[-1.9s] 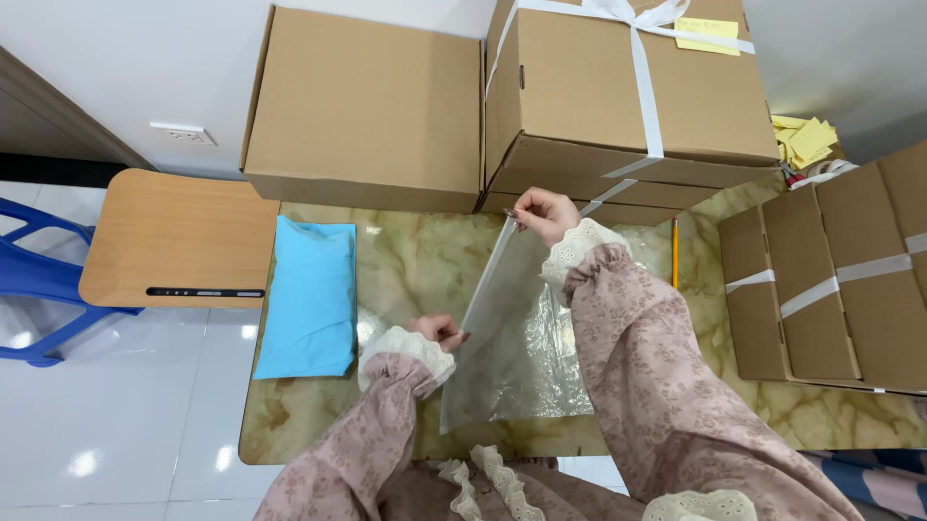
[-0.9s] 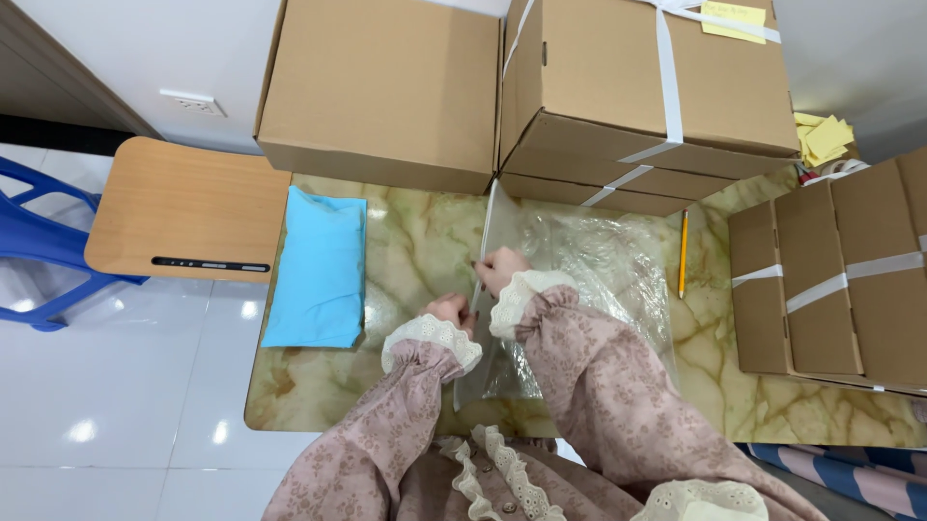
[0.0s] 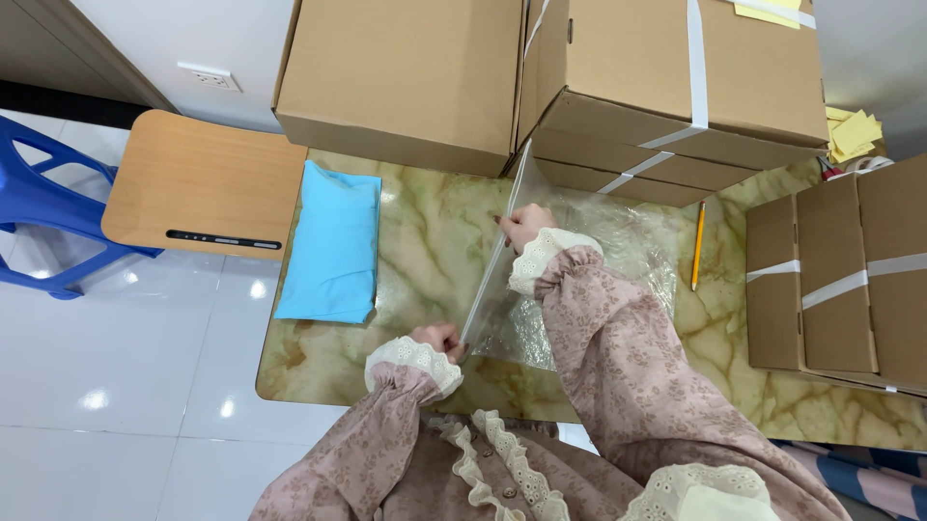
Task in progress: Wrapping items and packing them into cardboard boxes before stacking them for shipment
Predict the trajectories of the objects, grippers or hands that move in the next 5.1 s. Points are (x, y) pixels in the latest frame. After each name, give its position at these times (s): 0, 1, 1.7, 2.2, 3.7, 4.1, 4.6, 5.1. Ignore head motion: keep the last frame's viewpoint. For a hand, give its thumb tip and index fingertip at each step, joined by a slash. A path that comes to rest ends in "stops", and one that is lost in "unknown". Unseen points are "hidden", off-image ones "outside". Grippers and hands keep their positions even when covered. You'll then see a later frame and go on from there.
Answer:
clear plastic zip bag: (577, 268) (577, 284) (568, 283) (567, 281) (563, 280) (564, 282) (573, 284) (573, 281)
folded light blue cloth: (332, 246) (332, 246) (332, 246) (332, 246) (406, 261) (387, 277) (459, 284) (466, 296)
left hand: (463, 351)/(454, 351) (485, 284)/(477, 292) (476, 297)/(488, 264) (479, 280)/(481, 275) (403, 207)/(411, 226) (393, 302)/(351, 258) (439, 318)/(425, 265) (468, 304)/(450, 264)
right hand: (499, 222)/(504, 241) (487, 244)/(500, 269) (511, 257)/(522, 272) (522, 246)/(535, 262) (496, 253)/(506, 264) (497, 254)/(507, 264) (514, 259)/(515, 266) (497, 262)/(510, 273)

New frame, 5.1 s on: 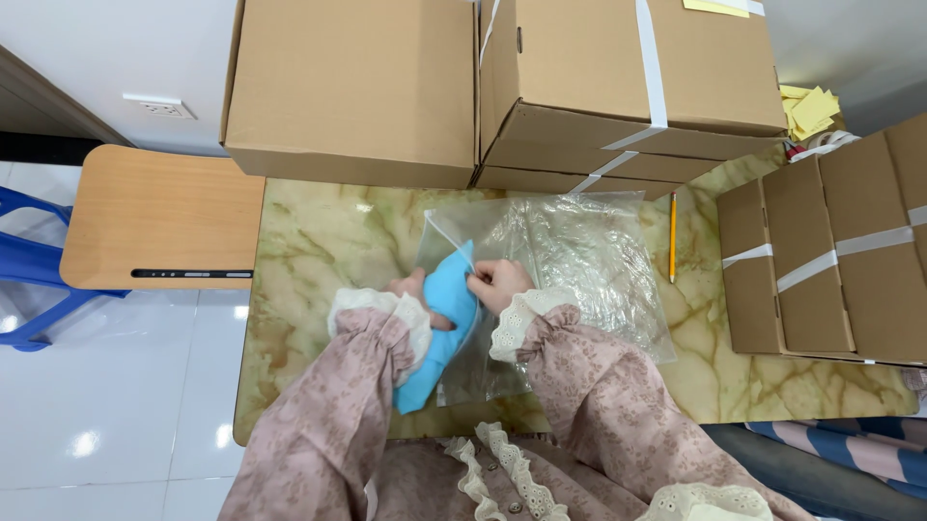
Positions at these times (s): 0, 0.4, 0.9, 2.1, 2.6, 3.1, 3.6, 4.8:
clear plastic zip bag: (547, 294) (549, 293) (543, 287) (544, 273) (541, 255) (531, 273) (530, 271) (522, 260)
folded light blue cloth: (442, 318) (466, 282) (464, 282) (581, 258) (644, 237) (608, 251) stops
left hand: (445, 326)/(424, 285) (467, 283)/(439, 256) (452, 317)/(419, 298) (528, 281)/(576, 269) (596, 269)/(643, 255) (406, 306)/(389, 301) (440, 382)/(427, 384) (431, 390)/(432, 397)
right hand: (470, 281)/(484, 291) (459, 293)/(478, 301) (462, 344)/(477, 354) (479, 324)/(480, 340) (506, 302)/(526, 318) (441, 322)/(446, 323) (459, 328)/(457, 322) (426, 375)/(435, 361)

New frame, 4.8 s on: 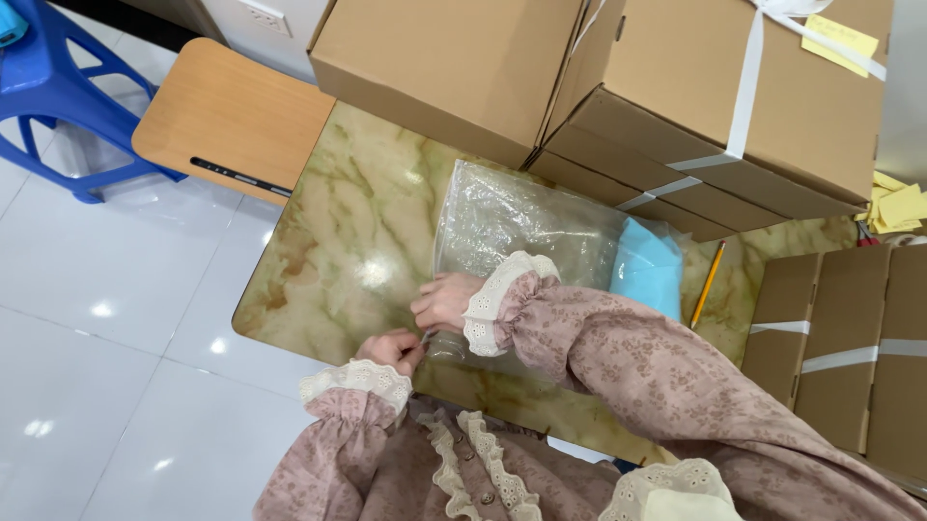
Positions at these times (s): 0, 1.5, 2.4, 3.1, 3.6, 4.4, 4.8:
clear plastic zip bag: (550, 260) (543, 297) (522, 303) (522, 304) (518, 297) stops
left hand: (422, 352)/(421, 360) (446, 277)/(435, 292) (433, 297)/(423, 321) (423, 302)/(416, 318) (477, 287)/(470, 242) (479, 276)/(467, 236) (504, 264)/(504, 223)
right hand: (423, 336)/(435, 327) (454, 232)/(464, 228) (555, 284)/(566, 254) (504, 318)/(531, 284) (506, 269)/(531, 239) (501, 268)/(523, 234) (504, 322)/(525, 289)

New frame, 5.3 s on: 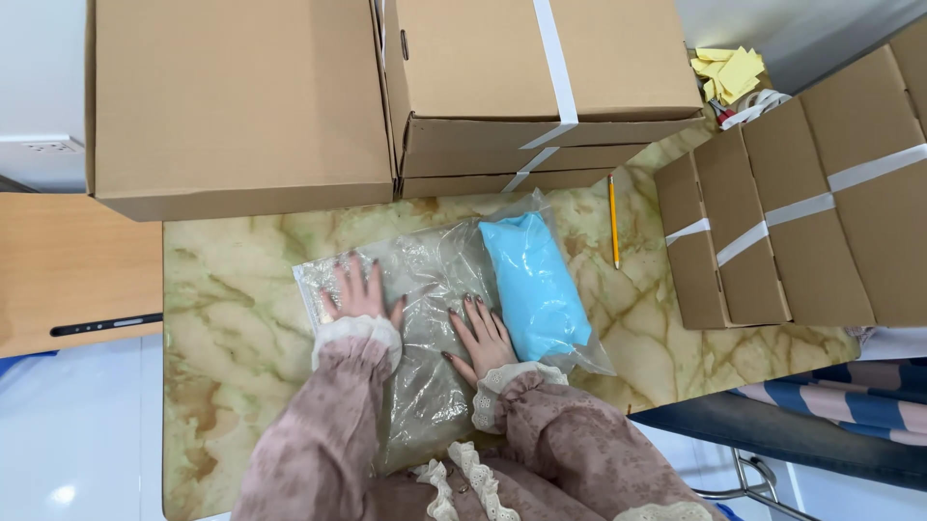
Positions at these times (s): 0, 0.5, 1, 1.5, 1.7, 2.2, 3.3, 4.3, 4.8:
clear plastic zip bag: (446, 326) (446, 326) (453, 333) (515, 311) (535, 299) (541, 302) (579, 298) (588, 287) (588, 287)
folded light blue cloth: (533, 287) (533, 287) (533, 287) (533, 287) (533, 287) (539, 287) (581, 289) (593, 283) (593, 283)
left hand: (402, 298)/(375, 265) (343, 379)/(323, 383) (354, 378)/(349, 388) (505, 329)/(501, 326) (575, 304)/(569, 304) (554, 316)/(538, 287) (582, 332)/(561, 295) (115, 178)/(45, 171) (108, 177)/(113, 190)
right hand: (447, 356)/(452, 315) (428, 371)/(422, 328) (458, 327)/(457, 284) (570, 291)/(556, 277) (634, 276)/(612, 274) (588, 300)/(603, 265) (609, 290)/(625, 281) (338, 235)/(347, 175) (337, 234)/(348, 173)

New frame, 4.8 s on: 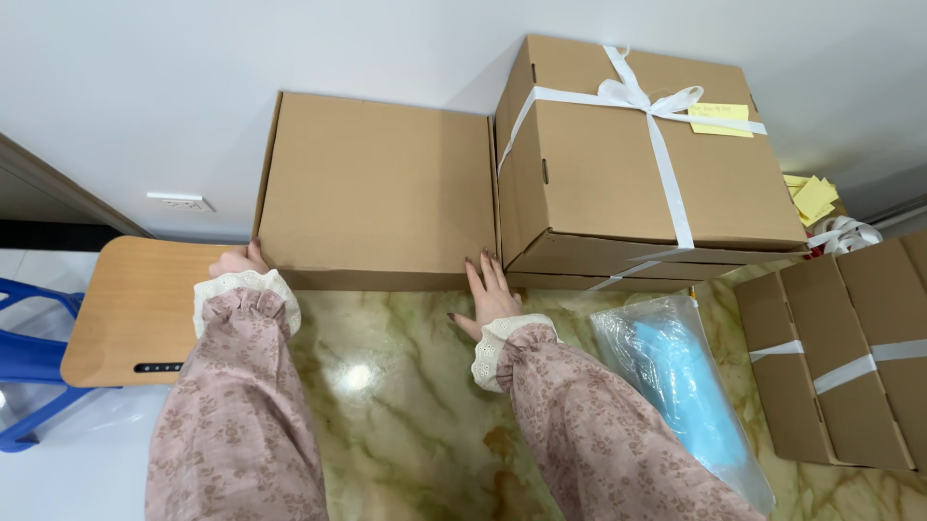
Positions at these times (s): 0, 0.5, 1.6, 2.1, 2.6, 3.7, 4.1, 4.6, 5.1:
brown cardboard box with hinged lid: (380, 190) (353, 247) (407, 404) (440, 453) (478, 426) (478, 457) (480, 464) outside (496, 465)
left hand: (258, 243)/(255, 254) (235, 334)/(236, 349) outside outside outside outside outside outside (332, 428)/(326, 426)
right hand: (453, 317)/(468, 263) (450, 358)/(461, 298) (550, 460)/(564, 430) outside/(604, 489) (602, 520)/(620, 497) outside outside outside/(802, 510) (695, 412)/(722, 418)

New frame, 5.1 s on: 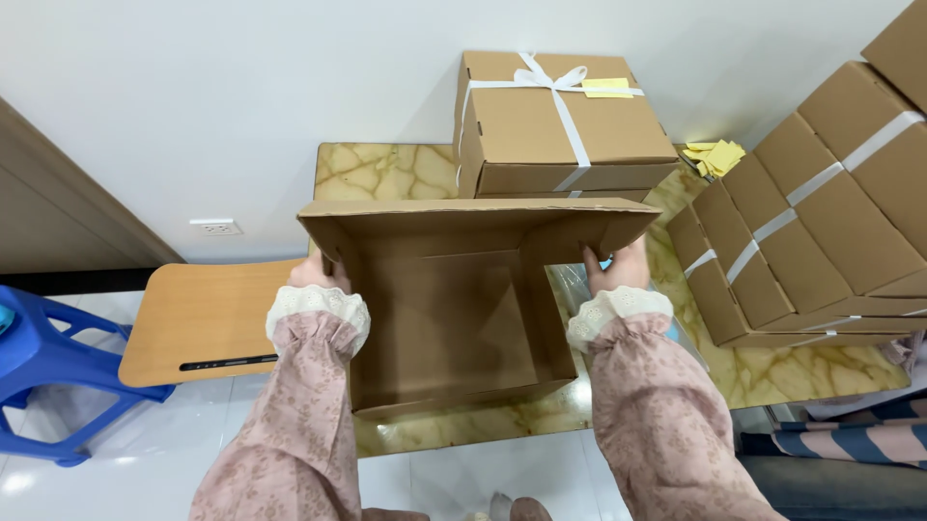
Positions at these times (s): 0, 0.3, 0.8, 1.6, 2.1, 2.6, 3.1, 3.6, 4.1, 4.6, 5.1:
clear plastic zip bag: (582, 287) (582, 287) (582, 287) (582, 287) (582, 287) (629, 300) (642, 285) (697, 296) (522, 328) (458, 338) (454, 325)
folded light blue cloth: (605, 265) (605, 265) (605, 265) (605, 265) (605, 265) (654, 286) (667, 270) (713, 285) (531, 324) (457, 335) (454, 324)
brown cardboard box with hinged lid: (456, 304) (459, 286) (466, 259) (457, 244) stops
left hand: (341, 259)/(338, 271) (336, 232)/(331, 237) (382, 205)/(330, 176) (447, 257)/(438, 231) (611, 325)/(581, 307) (610, 314)/(561, 322) (648, 297)/(602, 306) (683, 323)/(648, 327) (528, 364)/(504, 366) (497, 353)/(470, 373) (458, 366)/(453, 379)
right hand: (584, 248)/(603, 250) (609, 212)/(622, 222) (568, 208)/(602, 180) (599, 308)/(618, 283) (671, 337)/(690, 326) (645, 309)/(650, 310) (643, 305)/(648, 303) (698, 329)/(709, 324) (559, 346)/(566, 319) (489, 324)/(483, 303) (489, 294)/(478, 262)

